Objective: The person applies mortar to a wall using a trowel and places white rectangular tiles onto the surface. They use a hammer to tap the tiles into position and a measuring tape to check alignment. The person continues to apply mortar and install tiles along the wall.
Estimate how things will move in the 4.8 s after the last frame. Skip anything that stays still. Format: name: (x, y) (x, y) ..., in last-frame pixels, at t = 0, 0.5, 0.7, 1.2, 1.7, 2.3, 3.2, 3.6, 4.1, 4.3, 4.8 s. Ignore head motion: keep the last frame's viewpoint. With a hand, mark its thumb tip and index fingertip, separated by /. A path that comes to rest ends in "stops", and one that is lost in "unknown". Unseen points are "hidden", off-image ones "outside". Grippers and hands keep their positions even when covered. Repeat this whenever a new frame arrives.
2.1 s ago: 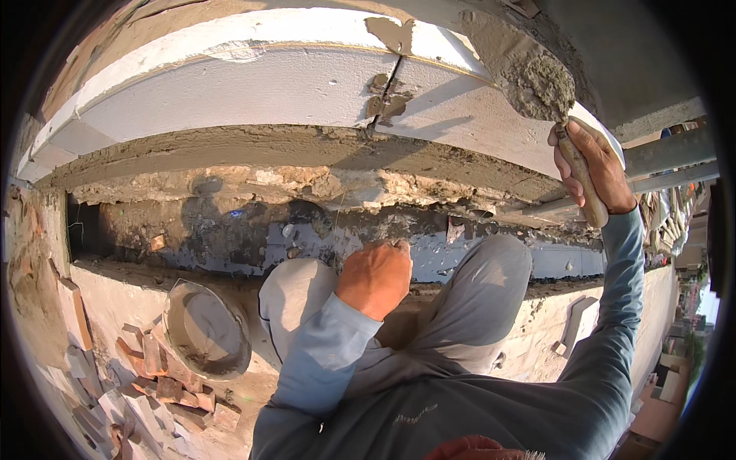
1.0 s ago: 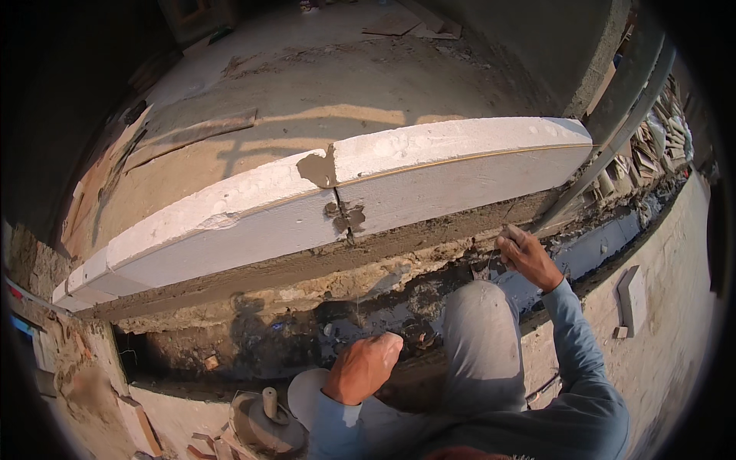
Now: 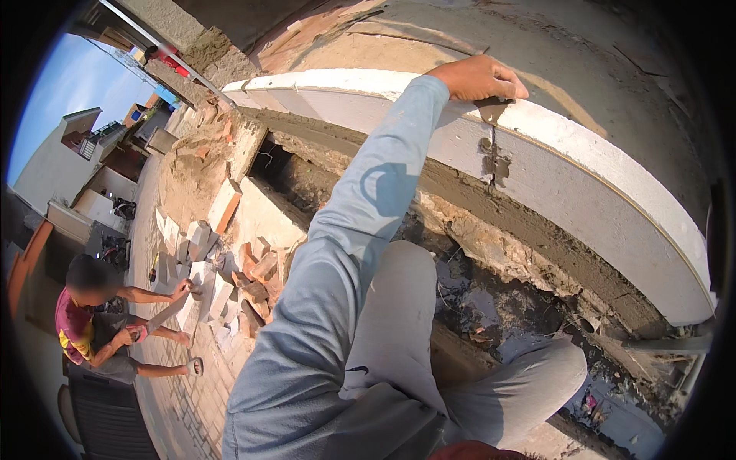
claw hammer: outside outside outside (688, 222) (543, 112) (555, 107) (680, 239) (699, 274) (691, 320) (607, 413) hidden
left hand: (519, 95)/(516, 90) (503, 98)/(503, 101) (515, 100)/(519, 104) (518, 104)/(516, 104) (515, 98)/(514, 99) (511, 102)/(513, 98) (559, 131)/(566, 119) (554, 127)/(557, 113) (576, 123)/(580, 108) (498, 134)/(510, 117) (261, 231)/(260, 226)
right hand: (515, 432)/(519, 441) (483, 459)/outside outside (686, 299)/(678, 282) (621, 165)/(639, 184) (622, 153)/(635, 166) (678, 291)/(687, 284) (670, 273)/(678, 270) (650, 343)/(652, 348) (583, 419)/(576, 426) (528, 449)/(527, 451)

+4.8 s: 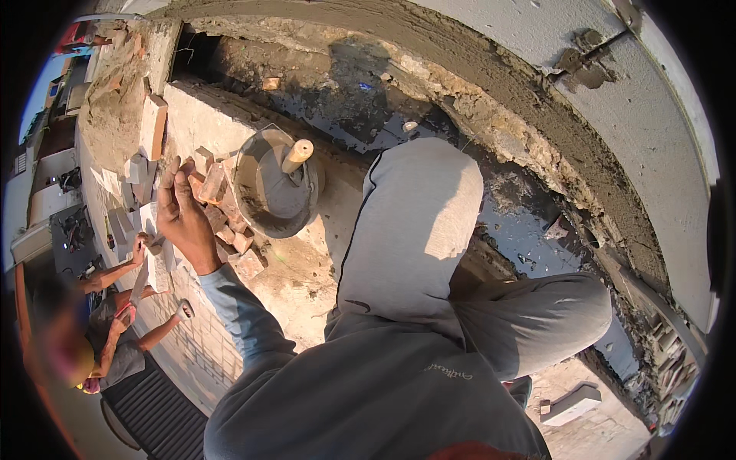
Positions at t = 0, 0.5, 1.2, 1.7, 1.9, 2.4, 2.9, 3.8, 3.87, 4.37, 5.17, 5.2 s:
wooden-handled trowel: (290, 164) (290, 164) (281, 176) (236, 176) (277, 150) (264, 162) (308, 127) (274, 137) (283, 140) (399, 46) (648, 134) (642, 131)
left hand: (180, 173)/(178, 161) (492, 272)/(507, 268) (528, 233)/(538, 207) (502, 245)/(518, 235) (504, 235)/(514, 226) (525, 230)/(527, 217) (511, 258)/(508, 247) (489, 264)/(491, 255) (485, 266)/(489, 254) (475, 267)/(481, 257) (485, 259)/(492, 247) (485, 258)/(491, 247)
right hand: (526, 349)/(525, 350) (481, 143)/(498, 135) (299, 185)/(311, 164) (273, 139)/(250, 145) (308, 125)/(300, 109) (300, 124)/(282, 123) (351, 89)/(338, 89) (302, 134)/(322, 131) (310, 137)/(333, 133) (467, 114)/(467, 83) (646, 215)/(651, 192) (644, 211)/(645, 190)

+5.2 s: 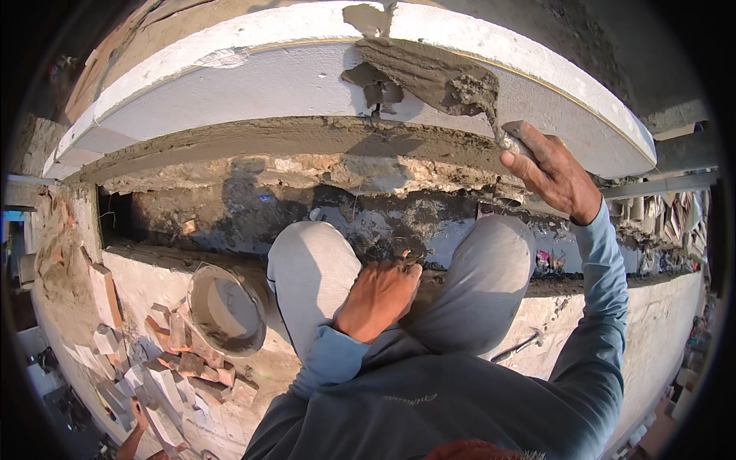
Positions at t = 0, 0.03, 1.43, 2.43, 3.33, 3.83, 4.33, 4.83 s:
wooden-handled trowel: (471, 97) (465, 100) (492, 18) (454, 96) (544, 246) (549, 309) (545, 331) (541, 351)
left hand: (412, 282)/(413, 270) (412, 282)/(412, 270) (419, 292)/(421, 276) (414, 298)/(416, 282) (193, 271)/(195, 266) (183, 276)/(185, 275) (177, 291)/(181, 294) (180, 270)/(183, 266)
right hand: (503, 157)/(505, 136) (498, 156)/(500, 138) (544, 26)/(541, 58) (485, 155)/(497, 134) (546, 274)/(547, 269) (529, 326)/(535, 330) (516, 338)/(520, 342) (515, 342)/(516, 348)

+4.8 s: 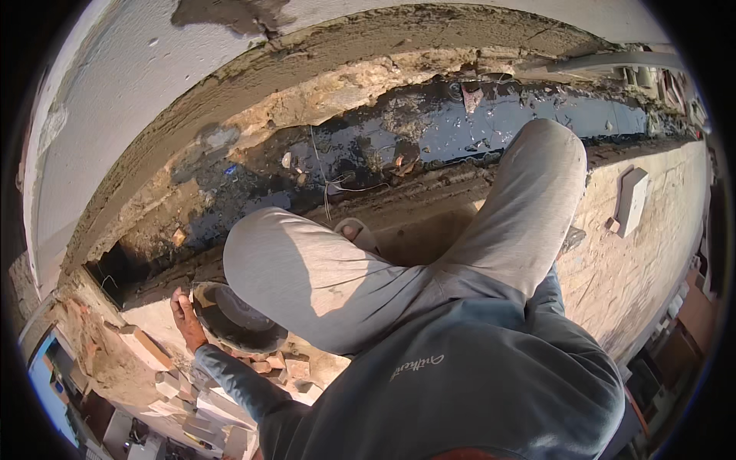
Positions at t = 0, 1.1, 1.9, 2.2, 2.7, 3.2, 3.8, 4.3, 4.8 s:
wooden-handled trowel: (572, 239) (553, 274) (541, 270) (537, 268) (561, 281) (635, 220) (622, 229) (606, 245) (638, 155)
bucket of wet mortar: (238, 317) (457, 183) (651, 221) (620, 226) (608, 215) stops
left hand: (179, 297)/(181, 288) (379, 212)/(356, 220) (670, 214)/(665, 209) (647, 208)/(644, 206) (623, 141)/(610, 126) (608, 140)/(590, 120) (589, 124)/(574, 104) (598, 106)/(588, 92) unknown
right hand: (542, 232)/(545, 237) (546, 281)/(539, 283) (529, 262)/(530, 275) (525, 260)/(524, 273) (552, 275)/(546, 282) (638, 229)/(638, 229) (621, 244)/(622, 246) (606, 257)/(601, 269) (640, 180)/(623, 174)

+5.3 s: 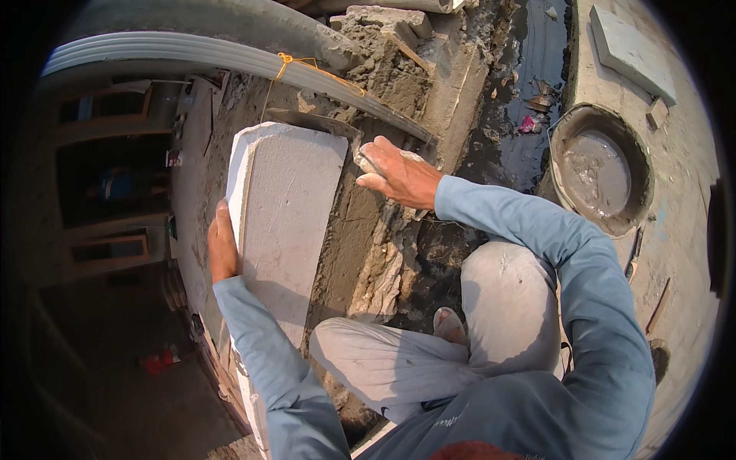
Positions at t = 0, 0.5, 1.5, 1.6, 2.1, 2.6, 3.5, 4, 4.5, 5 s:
wooden-handled trowel: (339, 132) (373, 136) (350, 131) (367, 130) (425, 141) (639, 203) (658, 238) (651, 223) (587, 58) (544, 171)
cut white block piece: hidden hidden hidden hidden hidden hidden hidden hidden (384, 169) (423, 170)
left hand: (220, 204)/(236, 208) (217, 205)/(233, 212) (224, 201)/(241, 214) (221, 202)/(239, 213) (222, 197)/(240, 207) (307, 127)/(313, 96) unknown
right hand: (363, 184)/(368, 152) (414, 189)/(410, 162) (395, 194)/(394, 168) (409, 191)/(405, 160) (482, 207)/(470, 159) (634, 254)/(645, 237) (636, 272)/(643, 271) (638, 258)/(639, 257) (599, 30)/(526, 19) (561, 105)/(476, 61)

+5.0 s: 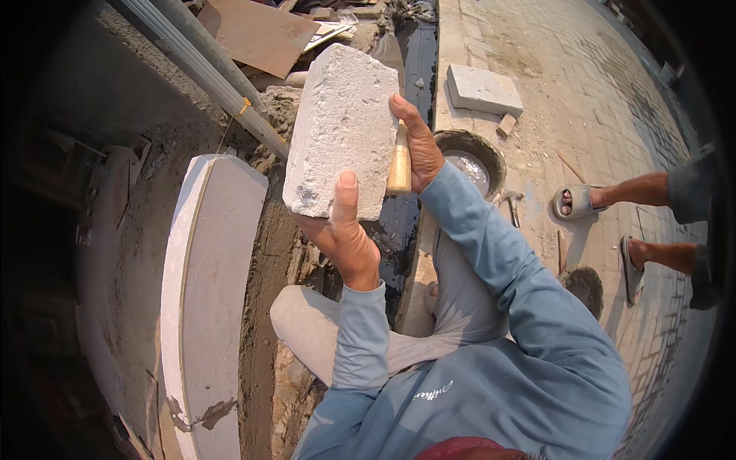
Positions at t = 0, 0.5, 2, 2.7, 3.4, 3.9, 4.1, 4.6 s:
wooden-handled trowel: (399, 132) (488, 159) (493, 178) (481, 130) (503, 167) (435, 190) (435, 190) hidden
cut white block piece: (343, 133) (304, 188) (380, 184) (414, 179) (406, 169) (381, 119) (359, 104) (368, 203)
left hand: (349, 177)/(303, 161) (293, 207)/(265, 205) (342, 204)/(356, 191) (376, 195)/(404, 188) (371, 188)/(403, 178) (344, 181)/(363, 149) (341, 182)/(345, 143) (363, 223)/(349, 143)
right hand: (398, 97)/(360, 98) (508, 171)/(510, 165) (505, 194)/(513, 195) (489, 160)/(486, 162) (506, 180)/(513, 166) (416, 192)/(418, 122) (375, 181)/(389, 90) (376, 216)/(334, 179)

